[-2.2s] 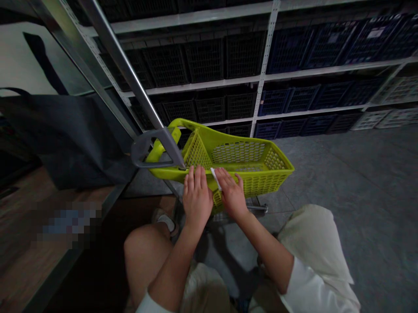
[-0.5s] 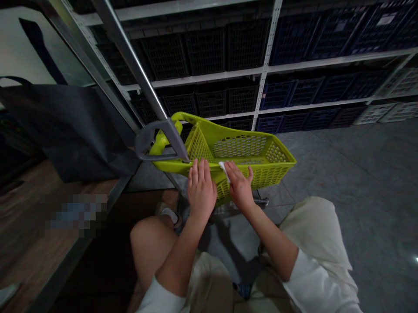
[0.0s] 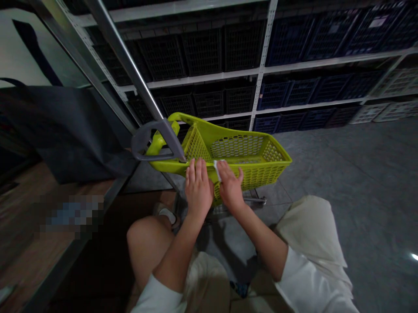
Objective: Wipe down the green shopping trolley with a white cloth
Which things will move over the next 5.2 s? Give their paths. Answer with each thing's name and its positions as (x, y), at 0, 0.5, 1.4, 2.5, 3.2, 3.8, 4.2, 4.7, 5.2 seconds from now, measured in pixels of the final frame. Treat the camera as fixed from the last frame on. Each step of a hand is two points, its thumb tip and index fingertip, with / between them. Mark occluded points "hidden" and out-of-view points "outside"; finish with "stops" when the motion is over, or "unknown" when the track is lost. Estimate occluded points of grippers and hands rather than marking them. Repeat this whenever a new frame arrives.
white cloth: (217, 170) (247, 170) (247, 168) (209, 173) (221, 169) (249, 169) (203, 174) (249, 169) (212, 168)
right hand: (227, 181)/(217, 163) (254, 181)/(244, 163) (253, 181)/(246, 161) (218, 181)/(206, 163) (229, 181)/(220, 163) (256, 181)/(246, 163) (210, 178)/(199, 162) (254, 181)/(246, 161) (222, 182)/(210, 164)

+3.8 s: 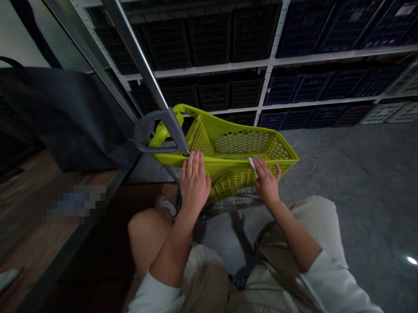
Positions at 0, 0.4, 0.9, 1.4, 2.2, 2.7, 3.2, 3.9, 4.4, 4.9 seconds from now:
white cloth: (253, 166) (206, 169) (254, 166) (216, 163) (218, 163) (249, 170) (283, 173) (270, 173) (246, 171) (269, 172)
green shopping trolley: (222, 153) (221, 151) (222, 154) (220, 152) (220, 151) (221, 155) (218, 158) (213, 158) (211, 157) (209, 158)
left hand: (207, 174)/(203, 152) (206, 173)/(204, 153) (207, 175)/(203, 153) (206, 174)/(202, 153) (205, 173)/(201, 153) (212, 177)/(211, 158) (242, 189)/(249, 167) (240, 187)/(243, 167) stops
right hand: (260, 179)/(251, 159) (214, 173)/(204, 156) (258, 178)/(251, 157) (226, 178)/(215, 159) (228, 175)/(217, 158) (257, 183)/(247, 164) (291, 189)/(282, 168) (280, 187)/(269, 167) (257, 188)/(245, 167) (272, 184)/(265, 165)

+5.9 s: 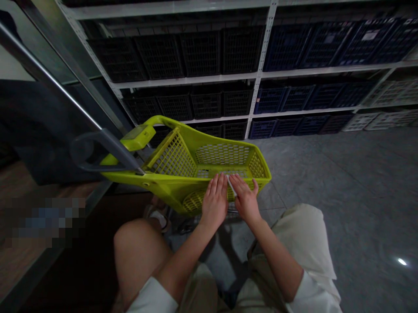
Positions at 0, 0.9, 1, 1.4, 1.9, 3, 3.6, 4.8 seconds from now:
white cloth: (231, 183) (248, 183) (261, 184) (229, 178) (264, 183) (226, 185) (257, 184) (229, 183)
right hand: (240, 196)/(228, 178) (258, 195)/(246, 177) (266, 194)/(257, 177) (233, 195)/(223, 177) (267, 195)/(261, 177) (233, 197)/(223, 178) (261, 195)/(254, 177) (237, 197)/(227, 178)

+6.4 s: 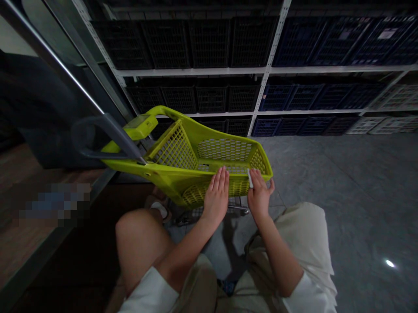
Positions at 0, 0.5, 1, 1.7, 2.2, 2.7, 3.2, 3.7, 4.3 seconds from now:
white cloth: (250, 177) (244, 179) (244, 179) (267, 178) (231, 179) (262, 180) (250, 179) (241, 178) (257, 179)
right hand: (253, 189)/(247, 170) (254, 193)/(243, 173) (248, 190)/(241, 171) (271, 191)/(265, 173) (237, 189)/(227, 172) (269, 193)/(260, 174) (252, 190)/(246, 171) (251, 193)/(239, 173) (260, 192)/(254, 171)

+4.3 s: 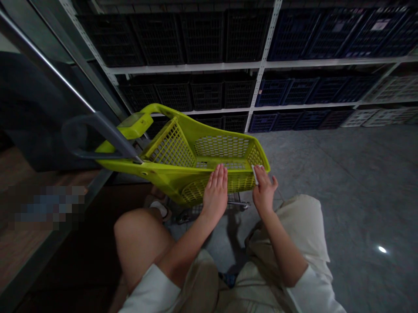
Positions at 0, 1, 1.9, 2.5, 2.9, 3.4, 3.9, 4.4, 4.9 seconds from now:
white cloth: (255, 174) (271, 173) (254, 174) (235, 173) (248, 172) (258, 174) (234, 173) (265, 172) (235, 169)
right hand: (258, 186)/(252, 166) (273, 186)/(268, 168) (261, 184)/(251, 167) (241, 183)/(232, 166) (257, 186)/(246, 168) (260, 185)/(254, 166) (245, 186)/(232, 168) (270, 185)/(264, 167) (236, 183)/(226, 167)

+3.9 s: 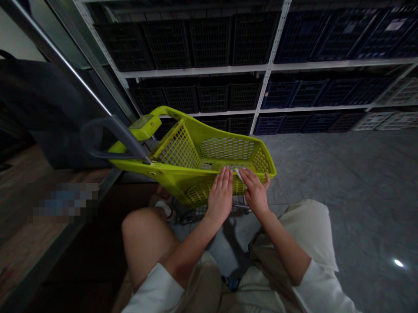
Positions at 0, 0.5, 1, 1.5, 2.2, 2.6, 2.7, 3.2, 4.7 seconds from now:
white cloth: (240, 176) (272, 176) (241, 172) (266, 176) (236, 178) (268, 178) (272, 178) (235, 178) (259, 177)
right hand: (250, 189)/(238, 170) (276, 190)/(270, 171) (242, 186)/(232, 170) (272, 189)/(264, 171) (243, 188)/(232, 171) (274, 189)/(265, 172) (277, 188)/(270, 172) (241, 188)/(230, 170) (267, 191)/(258, 171)

